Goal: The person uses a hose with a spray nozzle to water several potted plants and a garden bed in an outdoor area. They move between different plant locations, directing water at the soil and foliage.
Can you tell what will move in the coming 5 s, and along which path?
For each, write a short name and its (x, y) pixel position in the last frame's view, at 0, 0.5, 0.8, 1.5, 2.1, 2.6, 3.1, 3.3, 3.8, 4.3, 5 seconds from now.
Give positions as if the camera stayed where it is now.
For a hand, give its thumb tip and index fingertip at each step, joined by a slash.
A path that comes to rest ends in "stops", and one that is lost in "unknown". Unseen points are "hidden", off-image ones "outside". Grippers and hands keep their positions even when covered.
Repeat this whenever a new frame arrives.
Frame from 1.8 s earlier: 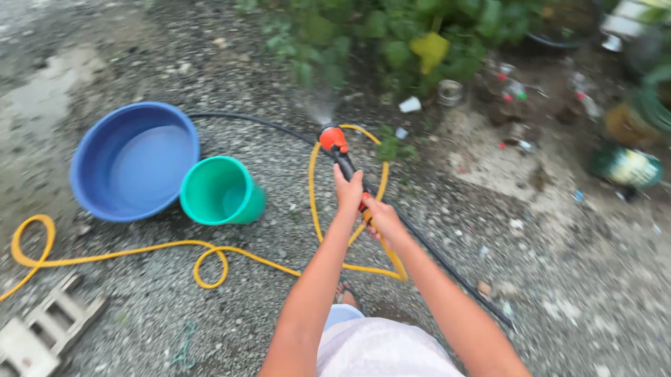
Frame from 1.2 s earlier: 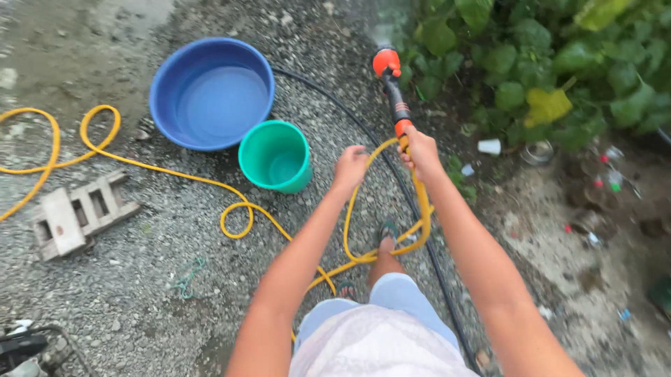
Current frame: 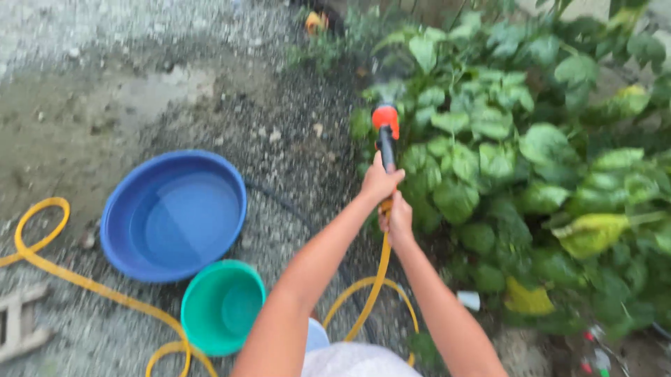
orange and black spray nozzle on yellow hose: (387, 140) (374, 123) (364, 106) (365, 80) (395, 69) (342, 78) (332, 63) (333, 60) (332, 52) (334, 24) (241, 12)
left hand: (405, 174)/(382, 153) (385, 158)/(369, 136) (373, 142)/(359, 119) (377, 107)/(363, 91) (340, 88)/(337, 84) (352, 85)/(345, 93) (347, 78)/(334, 78) (346, 77)/(334, 74) (341, 66)/(333, 64) (333, 43)/(330, 34) (247, 25)/(243, 26)
right hand: (399, 191)/(386, 200) (377, 173)/(369, 178) (367, 158)/(361, 162) (372, 127)/(370, 131) (397, 95)/(405, 103) (357, 102)/(357, 115) (341, 90)/(338, 98) (337, 88)/(337, 94) (332, 83)/(330, 90) (316, 65)/(317, 69) (236, 34)/(228, 40)

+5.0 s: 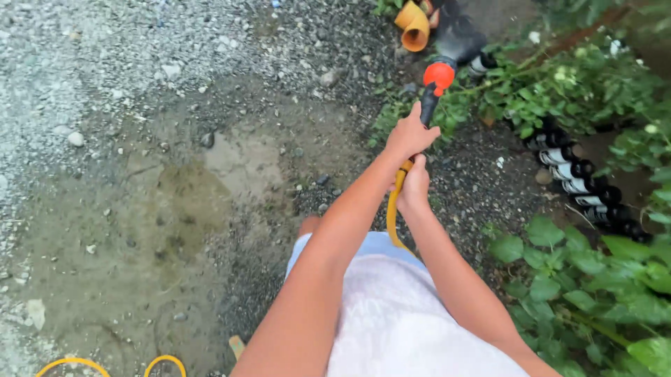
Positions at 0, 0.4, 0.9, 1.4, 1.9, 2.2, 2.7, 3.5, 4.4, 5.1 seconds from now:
orange and black spray nozzle on yellow hose: (431, 97) (414, 62) outside outside outside outside outside outside outside outside
left hand: (438, 128)/(418, 104) (418, 100)/(402, 77) (438, 11)/(425, 4) outside outside outside outside outside outside outside
right hand: (419, 152)/(402, 157) (406, 110)/(389, 121) (421, 13)/(407, 25) outside outside outside outside outside outside outside

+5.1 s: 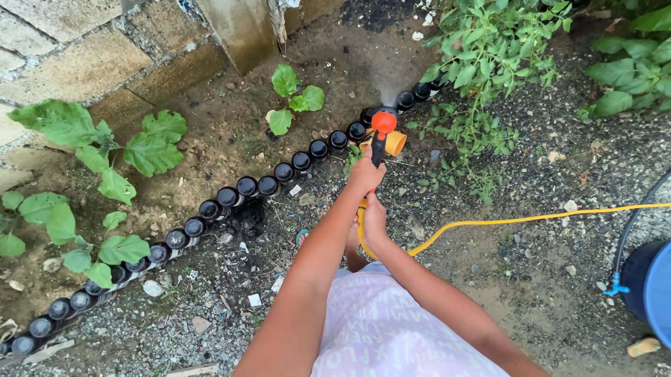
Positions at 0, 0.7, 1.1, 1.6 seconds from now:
orange and black spray nozzle on yellow hose: (380, 139) (352, 150) (317, 159) (293, 132)
left hand: (384, 164)/(370, 148) (361, 170)/(344, 156) (330, 178)/(311, 165) (302, 152)/(292, 141)
right hand: (366, 189)/(357, 199) (349, 194)/(340, 206) (319, 202)/(310, 216) (284, 169)/(273, 184)

